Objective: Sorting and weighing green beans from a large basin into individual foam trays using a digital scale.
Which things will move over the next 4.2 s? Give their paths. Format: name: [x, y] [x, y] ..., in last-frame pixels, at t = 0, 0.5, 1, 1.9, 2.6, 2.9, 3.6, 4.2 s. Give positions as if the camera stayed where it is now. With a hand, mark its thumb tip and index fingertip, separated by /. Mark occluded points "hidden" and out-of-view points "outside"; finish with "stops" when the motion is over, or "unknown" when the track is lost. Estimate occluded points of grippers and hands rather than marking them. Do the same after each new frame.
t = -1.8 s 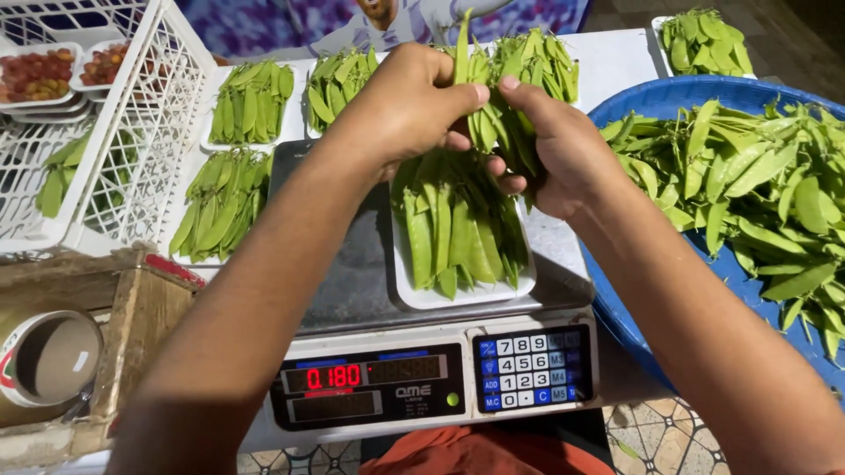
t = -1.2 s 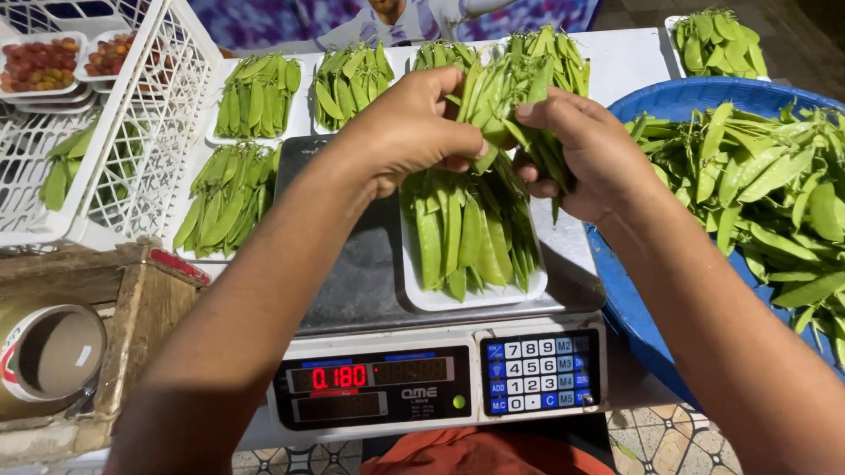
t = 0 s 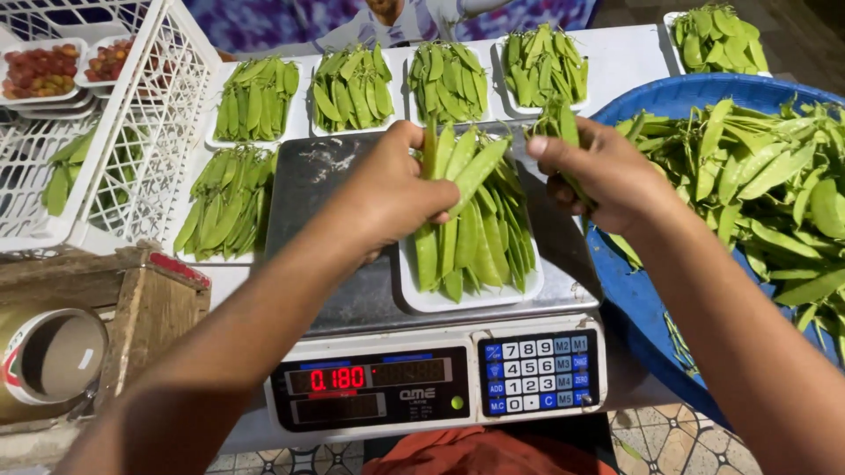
large handful of snow peas: [561, 148] [537, 155] [533, 151] [533, 150] [535, 151] [538, 149] [571, 135] [512, 119]
small bunch of snow peas: [459, 169] [477, 193] [477, 193] [477, 193] [477, 193] [477, 193] [477, 193] hidden
left hand: [457, 200]/[436, 165] [430, 157]/[437, 152] [397, 160]/[408, 146] [431, 152]/[430, 133] [452, 155]/[450, 167] [466, 169]/[458, 177] [469, 131]/[451, 136] [508, 176]/[490, 160]
right hand: [537, 143]/[548, 144] [510, 178]/[513, 168] [515, 180]/[519, 168] [514, 181]/[518, 169] [514, 183]/[518, 171] [515, 178]/[520, 169] [559, 110]/[533, 129] [525, 88]/[515, 102]

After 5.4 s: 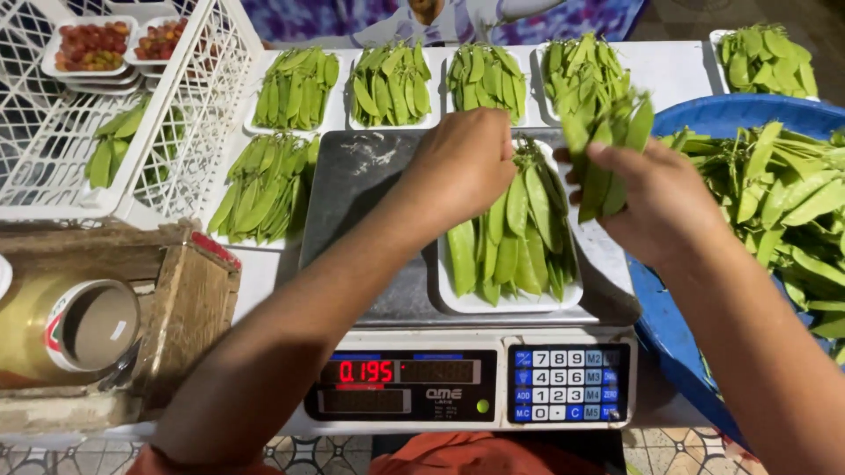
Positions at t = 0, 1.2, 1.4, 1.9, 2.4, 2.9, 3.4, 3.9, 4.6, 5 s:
large handful of snow peas: [607, 152] [754, 281] [720, 322] hidden hidden hidden hidden hidden hidden hidden
pale green snow pea pod: hidden hidden hidden hidden hidden hidden [549, 166] [517, 137] [428, 143] [420, 137]
left hand: [487, 169]/[501, 178] [391, 211]/[392, 224] [404, 207]/[411, 221] [428, 196]/[433, 201] [424, 202]/[431, 202] [419, 208]/[426, 200] [423, 180]/[431, 164] [502, 124]/[503, 131] [425, 141]/[423, 128] [416, 131]/[414, 117]
right hand: [593, 149]/[578, 145] [751, 293]/[741, 282] [724, 329]/[718, 303] [580, 234]/[562, 196] [564, 217]/[551, 189] [560, 215]/[558, 190] [575, 192]/[569, 195] [539, 177]/[532, 164] [506, 145]/[500, 137] [445, 152]/[449, 151]

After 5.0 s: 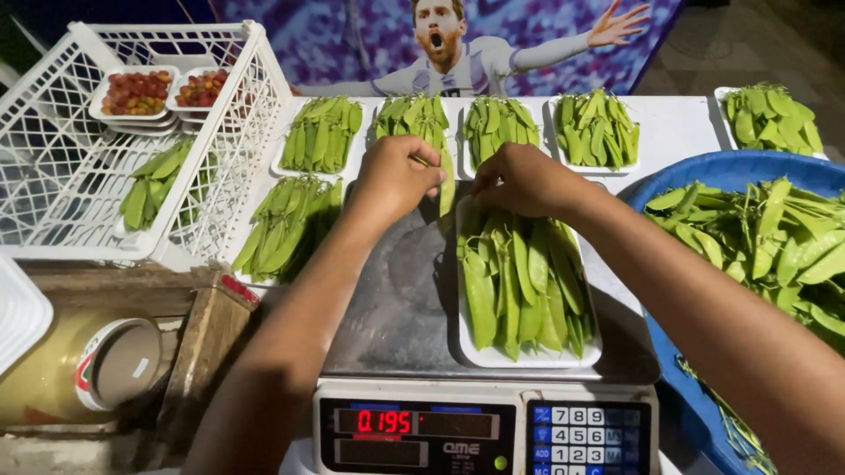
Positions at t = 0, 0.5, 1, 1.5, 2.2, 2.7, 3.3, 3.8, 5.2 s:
pale green snow pea pod: [446, 185] [466, 195] [466, 219] hidden hidden hidden hidden hidden hidden
left hand: [443, 179]/[442, 166] [463, 182]/[464, 172] [464, 210]/[464, 204] [463, 206]/[460, 212] [513, 236]/[502, 242] [505, 183]/[499, 190] [475, 188]/[478, 179] [494, 229]/[489, 216] [484, 270]/[497, 283]
right hand: [470, 199]/[473, 197] [477, 203]/[469, 203] [480, 201]/[475, 192] [495, 188]/[491, 183] [572, 230]/[567, 209] [582, 253]/[573, 243] [581, 258]/[574, 247] [570, 265]/[564, 245] [581, 245]/[573, 248]

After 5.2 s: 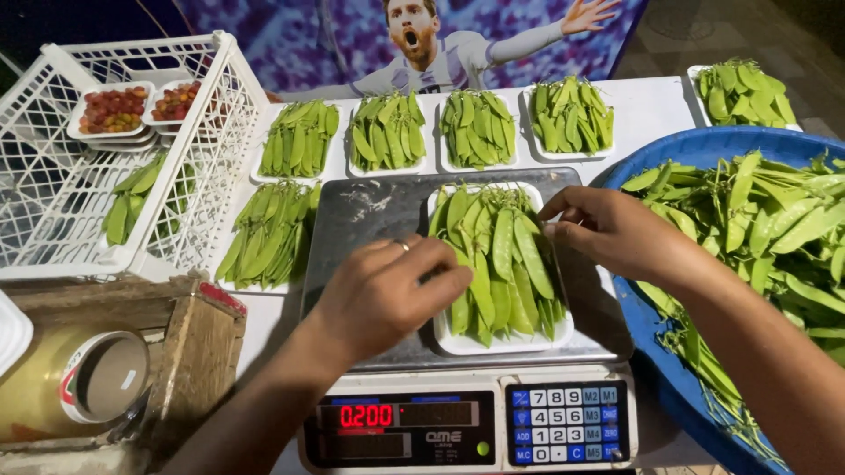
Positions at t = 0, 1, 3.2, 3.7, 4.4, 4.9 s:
snow pea pod with long stem: hidden hidden hidden hidden [707, 420] [543, 370]
broad snow pea pod: hidden hidden hidden hidden [726, 407] [634, 320]
left hand: [452, 259]/[464, 271] [474, 288]/[483, 289] unknown
right hand: [550, 229]/[544, 233] [559, 242]/[552, 225] [798, 331]/[787, 334] [725, 332]/[727, 322] [728, 403]/[728, 399] [629, 319]/[626, 308]

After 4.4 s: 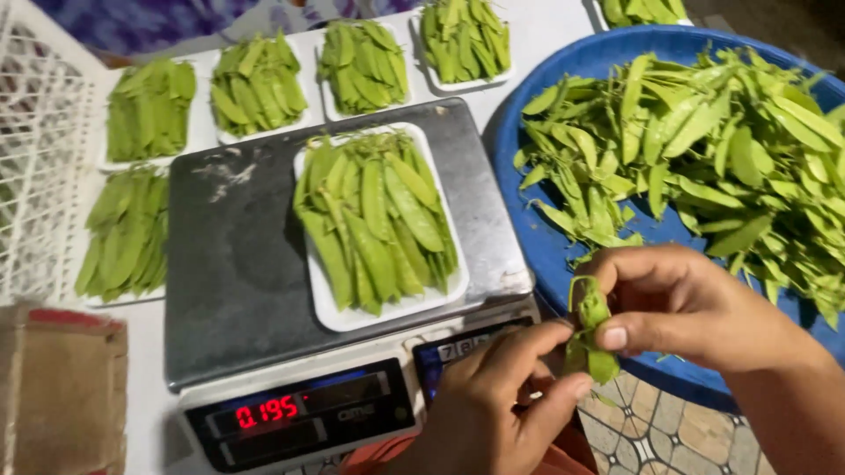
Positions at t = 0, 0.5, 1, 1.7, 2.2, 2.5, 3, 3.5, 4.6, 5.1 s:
snow pea pod with long stem: [581, 354] [425, 334] [364, 280] [166, 276] [337, 275] [346, 262] hidden hidden hidden hidden
broad snow pea pod: [598, 336] [502, 266] [424, 232] [453, 144] [441, 155] [417, 184] [344, 259] hidden hidden hidden
left hand: [576, 376]/[565, 322] [256, 323]/[267, 339] [368, 270]/[365, 229] [110, 188]/[134, 142] [327, 238]/[336, 252] [336, 232]/[329, 207] [316, 245]/[314, 217] [331, 268]/[322, 252] [253, 248]/[237, 290] [122, 311]/[77, 421]
right hand: [599, 332]/[601, 327] [497, 265]/[493, 254] [428, 238]/[422, 222] [454, 112]/[454, 125] [442, 129]/[442, 139] [424, 172]/[416, 180] [335, 223]/[326, 196] [348, 229]/[345, 210] [453, 219]/[447, 204] [451, 217]/[460, 196]

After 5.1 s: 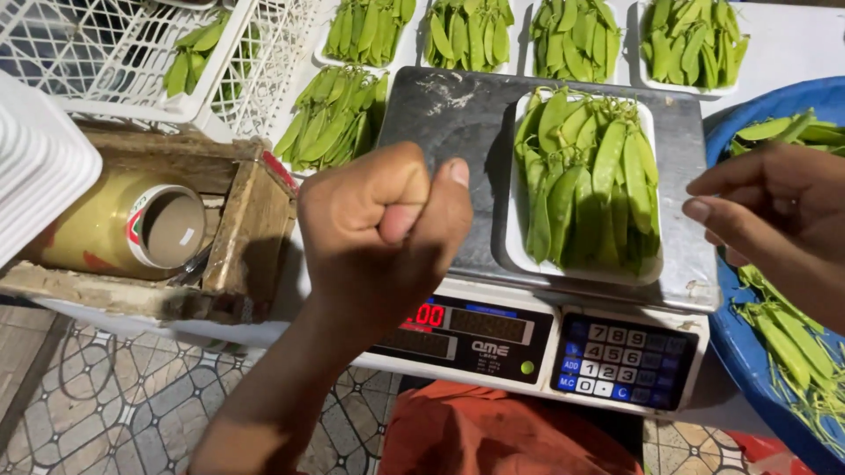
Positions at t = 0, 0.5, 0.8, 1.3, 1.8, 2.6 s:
white foam tray of snow peas: [586, 185] [586, 185] [586, 185] [590, 188] [595, 183] [637, 149]
left hand: [456, 174]/[408, 247] [502, 182]/[480, 216] [504, 196]/[503, 182] [513, 204]/[514, 199] [512, 217]/[507, 191] [535, 195]/[534, 167]
right hand: [690, 209]/[698, 193] [743, 218]/[720, 213] [688, 227]/[668, 217] [667, 227]/[654, 230] [676, 237]/[657, 221] [729, 240]/[702, 177]

